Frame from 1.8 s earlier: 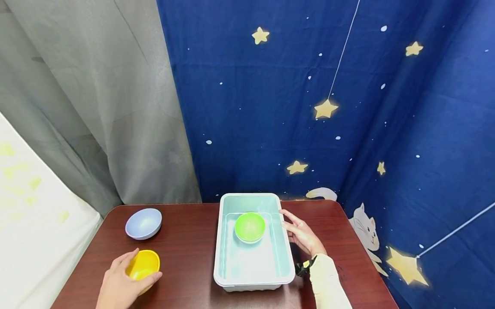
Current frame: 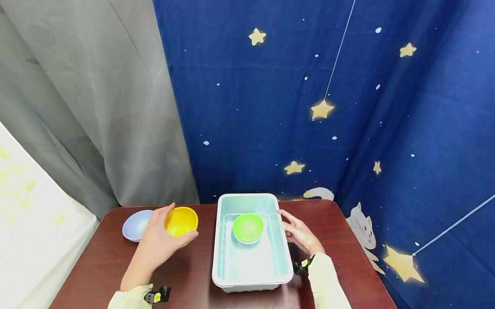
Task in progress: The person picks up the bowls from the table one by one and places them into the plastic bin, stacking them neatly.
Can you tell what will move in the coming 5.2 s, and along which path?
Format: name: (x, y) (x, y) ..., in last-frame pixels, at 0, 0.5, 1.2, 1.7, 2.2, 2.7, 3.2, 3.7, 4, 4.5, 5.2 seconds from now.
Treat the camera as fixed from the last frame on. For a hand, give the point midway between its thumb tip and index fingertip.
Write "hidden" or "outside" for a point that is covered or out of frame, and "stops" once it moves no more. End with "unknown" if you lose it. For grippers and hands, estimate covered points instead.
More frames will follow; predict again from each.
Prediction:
yellow bowl: (182, 223) (197, 212) (217, 203) (229, 199) (238, 198) (244, 196) (249, 199) (253, 205) (253, 209) (252, 212) (250, 217)
left hand: (181, 217) (197, 209) (218, 201) (229, 197) (239, 197) (245, 196) (250, 197) (254, 203) (253, 207) (253, 210) (251, 215)

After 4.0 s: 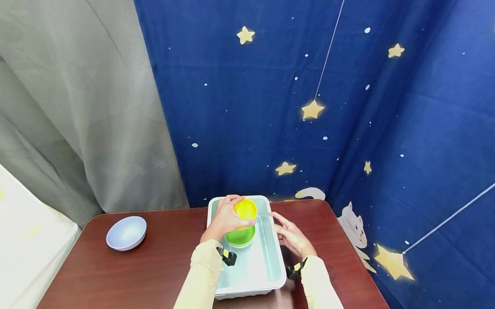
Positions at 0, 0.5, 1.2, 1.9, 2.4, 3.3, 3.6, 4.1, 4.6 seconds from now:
yellow bowl: (244, 212) (244, 216) (242, 221) (241, 227) stops
left hand: (245, 210) (244, 214) (242, 218) (244, 224) (245, 226) (246, 223) (245, 218) (242, 205) (225, 193)

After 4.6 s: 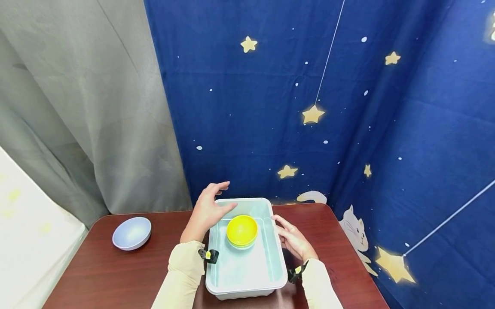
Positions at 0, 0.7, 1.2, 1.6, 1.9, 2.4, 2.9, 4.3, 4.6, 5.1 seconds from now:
left hand: (228, 194) (186, 186) (155, 192) (136, 198) (124, 206) (126, 217) (130, 224) (135, 226) (135, 228) (132, 228)

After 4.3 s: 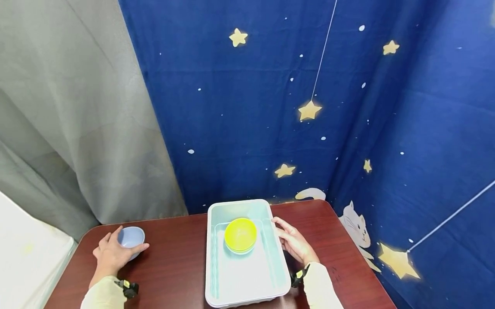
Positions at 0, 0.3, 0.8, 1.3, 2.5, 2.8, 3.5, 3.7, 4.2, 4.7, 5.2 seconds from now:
light blue bowl: (130, 241) (130, 242) (129, 242) (131, 243) (140, 234) (149, 227) (172, 222) (180, 218) (200, 211) (219, 208) (229, 212)
left hand: (128, 237) (127, 239) (124, 239) (126, 239) (139, 229) (150, 223) (173, 218) (181, 215) (202, 209) (220, 205) (230, 209)

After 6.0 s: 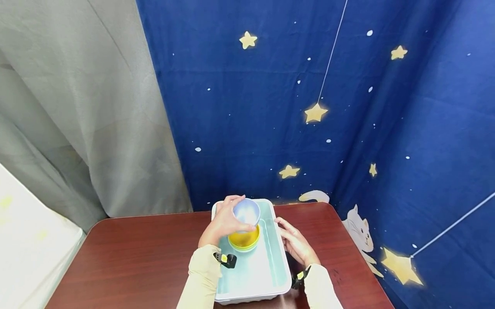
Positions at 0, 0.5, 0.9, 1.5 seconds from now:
light blue bowl: (245, 215) (248, 219) (246, 223) (245, 228)
left hand: (246, 212) (249, 218) (246, 222) (245, 227)

